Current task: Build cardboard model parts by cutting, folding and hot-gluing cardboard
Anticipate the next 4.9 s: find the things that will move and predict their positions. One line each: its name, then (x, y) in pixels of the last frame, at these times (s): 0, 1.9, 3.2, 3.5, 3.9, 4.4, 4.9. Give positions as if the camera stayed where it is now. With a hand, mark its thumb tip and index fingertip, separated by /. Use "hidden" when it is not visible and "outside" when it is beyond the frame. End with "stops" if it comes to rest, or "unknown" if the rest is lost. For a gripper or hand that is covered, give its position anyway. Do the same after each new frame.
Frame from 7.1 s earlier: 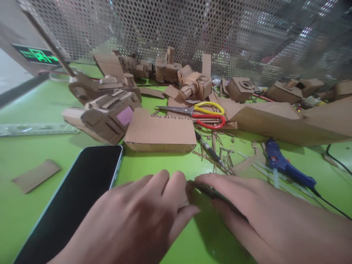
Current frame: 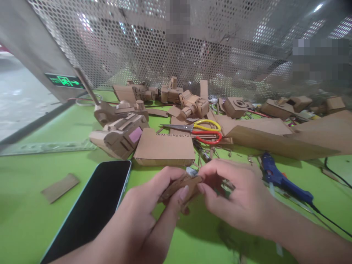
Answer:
rectangular cardboard frame: (183, 188) (181, 221) (185, 225) (189, 231) stops
small cardboard rectangle cutout: hidden hidden (179, 204) (181, 210) (181, 210) (182, 218) (182, 224)
right hand: (197, 189)/(197, 192) (199, 206)/(202, 203) (193, 208)/(202, 201) (200, 205)/(208, 208) (195, 207)/(205, 206) (203, 211)/(210, 208) (202, 209)/(211, 206)

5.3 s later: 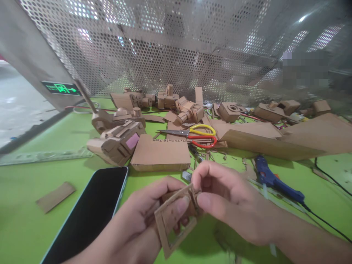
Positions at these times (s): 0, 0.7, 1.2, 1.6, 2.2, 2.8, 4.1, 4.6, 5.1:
rectangular cardboard frame: (177, 219) (183, 216) (183, 223) (186, 223) (187, 218) (176, 218) (179, 217) (192, 178) (186, 185)
small cardboard rectangle cutout: (175, 205) (177, 198) (182, 200) (185, 201) (185, 200) (182, 196) (177, 200) (168, 180) (191, 197)
left hand: (192, 203)/(194, 208) (195, 195)/(192, 202) (194, 199)/(191, 205) (206, 204)/(202, 201) (198, 193)/(194, 194) (195, 196)/(194, 200) (170, 192)/(180, 191) (167, 177)/(171, 189) (185, 195)/(190, 188)
right hand: (189, 210)/(198, 197) (188, 213)/(198, 191) (192, 224)/(197, 193) (191, 223)/(197, 195) (184, 214)/(196, 192) (187, 212)/(196, 200) (192, 206)/(195, 203) (196, 176)/(202, 180) (197, 178)/(202, 183)

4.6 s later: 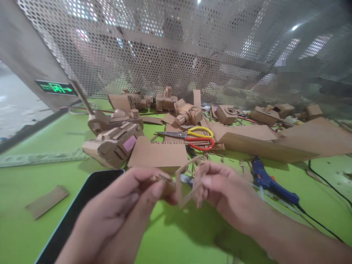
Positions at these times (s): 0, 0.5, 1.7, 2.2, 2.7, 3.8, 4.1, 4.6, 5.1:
rectangular cardboard frame: (190, 181) (184, 189) (170, 227) (182, 200) (186, 169) (186, 175) (185, 166) (182, 179) (181, 192)
small cardboard rectangle cutout: (165, 183) (188, 200) hidden (202, 221) stops
flat cardboard box with printed text: (158, 155) (158, 155) (158, 155) (158, 155) (158, 155) (161, 158) (165, 161) (167, 157) (167, 157)
left hand: (165, 180)/(168, 192) (182, 198)/(188, 191) unknown
right hand: (194, 179)/(200, 183) (195, 182)/(200, 187) (186, 207)/(193, 211) (198, 184)/(202, 189) (194, 165)/(194, 159) (189, 165)/(191, 166) (191, 162)/(194, 165) (191, 177)/(183, 178) (185, 197)/(182, 197)

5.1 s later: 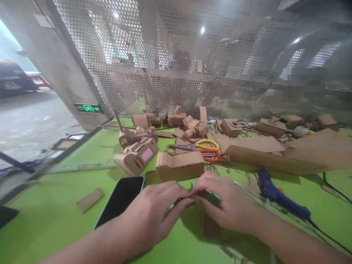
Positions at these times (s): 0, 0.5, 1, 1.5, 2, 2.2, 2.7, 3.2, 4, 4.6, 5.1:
rectangular cardboard frame: (191, 195) (187, 196) (185, 183) (186, 174) (185, 173) (186, 172) (186, 176) (182, 191) (174, 220) (183, 185) (179, 175)
flat cardboard box with printed text: (180, 166) (180, 166) (180, 166) (182, 164) (181, 164) (181, 163) (179, 174) (179, 167) (178, 167) (176, 166) (173, 169)
left hand: (185, 197)/(188, 204) (184, 196)/(188, 200) (179, 184)/(183, 177) (179, 186)/(185, 160) (169, 177)/(182, 157) (169, 177)/(180, 155) (181, 191)/(184, 158) (185, 192)/(186, 169) (180, 176)/(174, 157) (172, 185)/(173, 165) (179, 182)/(177, 166)
right hand: (194, 199)/(192, 199) (194, 200)/(192, 200) (197, 181)/(200, 186) (197, 175)/(198, 178) (197, 175)/(198, 177) (197, 173)/(199, 175) (198, 175)/(200, 175) (199, 177)/(199, 180) (185, 221)/(186, 222) (196, 185)/(195, 191) (187, 177)/(184, 180)

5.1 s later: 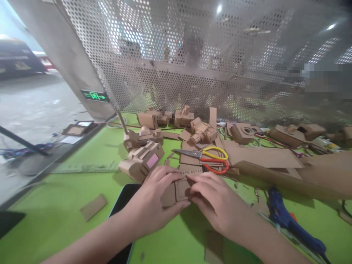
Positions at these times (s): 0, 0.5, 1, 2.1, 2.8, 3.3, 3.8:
blue hot glue gun: (289, 222) (289, 222) (289, 222) (278, 213) (295, 224) (289, 197) (229, 172)
glue-stained cardboard scrap: (261, 206) (261, 206) (261, 206) (261, 206) (261, 206) (272, 197) (220, 173)
left hand: (184, 198)/(183, 179) (184, 203)/(178, 174) (172, 192)/(176, 178) (176, 193)/(175, 177) (174, 195)/(174, 178) stops
right hand: (194, 195)/(190, 198) (203, 199)/(192, 190) (200, 201)/(187, 188) (281, 218)/(267, 197) (301, 227)/(290, 203) (271, 207)/(257, 203) (221, 183)/(215, 160)

